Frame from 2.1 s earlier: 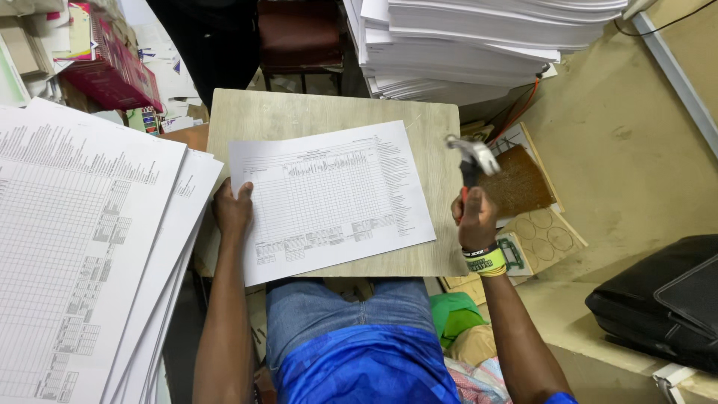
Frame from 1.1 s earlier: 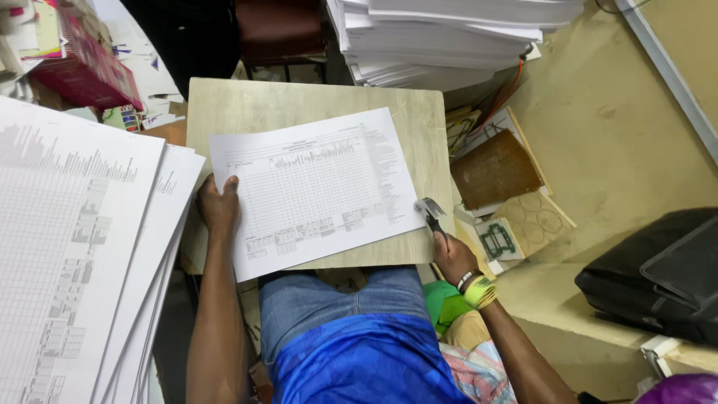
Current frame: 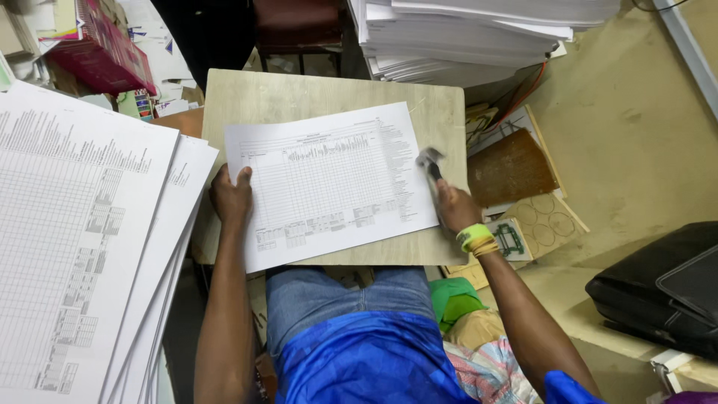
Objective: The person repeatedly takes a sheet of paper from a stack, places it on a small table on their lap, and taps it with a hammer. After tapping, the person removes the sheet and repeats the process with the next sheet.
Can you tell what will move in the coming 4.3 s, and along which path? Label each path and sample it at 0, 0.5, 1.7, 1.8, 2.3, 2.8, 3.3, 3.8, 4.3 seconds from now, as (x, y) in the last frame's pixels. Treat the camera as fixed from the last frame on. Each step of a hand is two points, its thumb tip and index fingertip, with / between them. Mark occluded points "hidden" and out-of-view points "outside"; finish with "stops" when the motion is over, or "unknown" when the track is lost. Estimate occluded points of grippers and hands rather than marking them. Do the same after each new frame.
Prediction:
claw hammer with orange and black handle: (433, 171) (423, 124) (448, 156) (449, 159) (450, 159) (451, 158) (456, 159) (503, 219) (528, 237)
printed paper sheet: (330, 185) (329, 186) (93, 219) (39, 226) stops
printed paper sheet: hidden hidden outside outside outside outside outside (341, 200) (322, 192)
right hand: (447, 181)/(445, 206) (428, 135)/(432, 153) (453, 165)/(445, 191) (452, 168)/(444, 192) (453, 170)/(446, 193) (453, 172)/(444, 192) (463, 176)/(450, 202) (505, 236)/(483, 245) (501, 245)/(484, 234)

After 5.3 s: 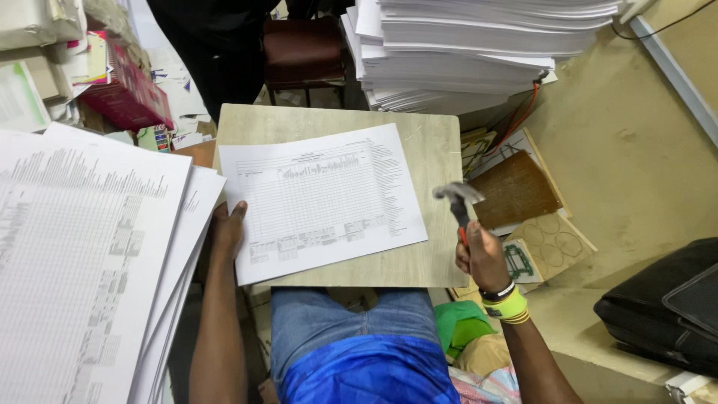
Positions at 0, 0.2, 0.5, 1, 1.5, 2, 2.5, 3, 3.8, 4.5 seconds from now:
claw hammer with orange and black handle: (459, 209) (499, 188) (447, 167) (470, 178) (435, 133) (411, 147) (445, 102) (475, 167) (428, 195) (437, 238)
right hand: (474, 231)/(460, 251) (490, 203)/(462, 210) (460, 190)/(444, 210) (460, 190)/(442, 206) (428, 148)/(425, 160) (410, 156)/(417, 170) (438, 126)/(429, 151) (460, 178)/(447, 182) (434, 212)/(443, 215) (443, 249)/(448, 267)

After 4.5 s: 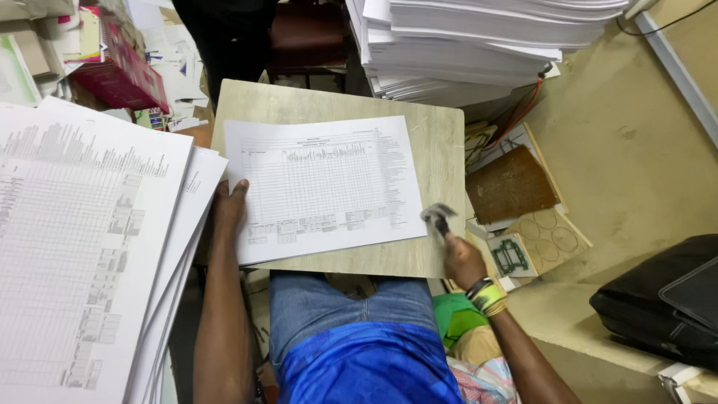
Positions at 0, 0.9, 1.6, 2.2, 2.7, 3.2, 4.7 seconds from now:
claw hammer with orange and black handle: (441, 226) (456, 127) (440, 132) (466, 207) (469, 201) (472, 210) (496, 193)
printed paper sheet: (324, 189) (325, 188) (326, 183) (56, 238) (92, 210) stops
printed paper sheet: hidden hidden hidden outside outside outside (326, 191)
left hand: (243, 183)/(242, 186) (246, 181)/(244, 185) (245, 182)/(243, 186) outside (156, 163)/(134, 150) outside (247, 192)/(245, 196)
right hand: (447, 237)/(450, 255) (459, 160)/(452, 169) (445, 141)/(443, 168) (448, 223)/(460, 227) (456, 214)/(460, 218) (458, 220)/(462, 230) (515, 212)/(485, 226)

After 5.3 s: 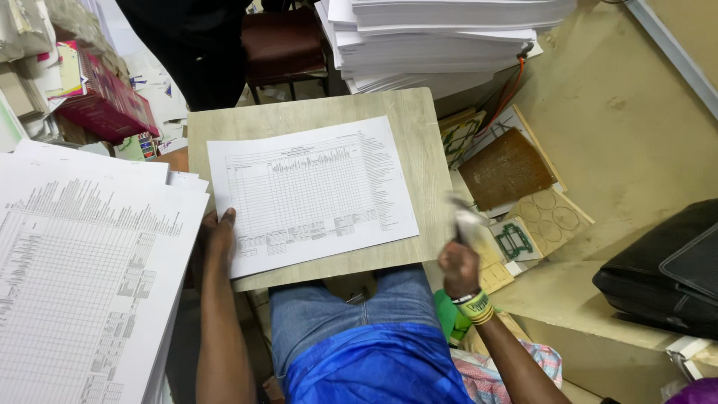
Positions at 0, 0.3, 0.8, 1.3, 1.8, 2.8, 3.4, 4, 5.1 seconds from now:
claw hammer with orange and black handle: (464, 227) (495, 245) (421, 230) (426, 184) (442, 165) (400, 135) (474, 125) (430, 182) (450, 196)
right hand: (475, 250)/(456, 254) (470, 255)/(453, 251) (434, 241)/(428, 268) (433, 190)/(425, 209) (452, 188)/(430, 204) (410, 137)/(411, 152) (479, 152)/(454, 168) (444, 189)/(438, 216) (459, 219)/(450, 241)

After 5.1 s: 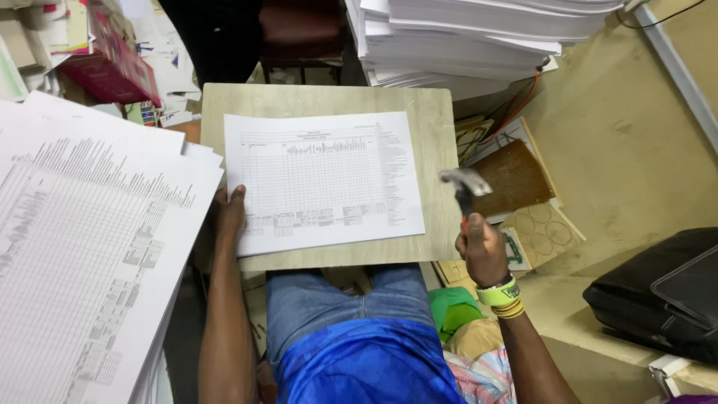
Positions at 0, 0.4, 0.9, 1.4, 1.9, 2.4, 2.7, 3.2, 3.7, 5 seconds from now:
claw hammer with orange and black handle: (464, 198) (437, 187) (482, 211) (506, 162) (474, 105) (485, 210) (470, 222) (425, 185) (452, 116) (445, 186)
right hand: (472, 220)/(459, 242) (450, 201)/(444, 198) (485, 234)/(462, 261) (488, 189)/(458, 205) (466, 129)/(442, 147) (473, 222)/(451, 231) (485, 236)/(460, 256) (428, 191)/(425, 215) (440, 131)/(426, 148) (452, 195)/(440, 216)

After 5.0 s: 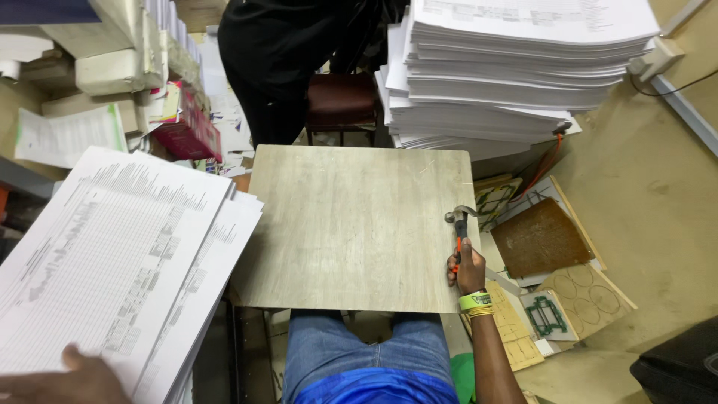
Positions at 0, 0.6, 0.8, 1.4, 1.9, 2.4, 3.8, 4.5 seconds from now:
claw hammer with orange and black handle: (461, 229) (466, 230) (467, 230) (465, 229) (468, 232) (497, 254) (519, 265) (446, 242)
printed paper sheet: (533, 18) outside (539, 2) (489, 18) (460, 4) (322, 217) (347, 222) (342, 242)
right hand: (468, 237)/(458, 258) (470, 242)/(461, 261) (471, 241)/(461, 261) (467, 242)/(458, 262) (469, 244)/(460, 264) (500, 264)/(481, 278) (500, 274)/(477, 279) (461, 244)/(447, 263)

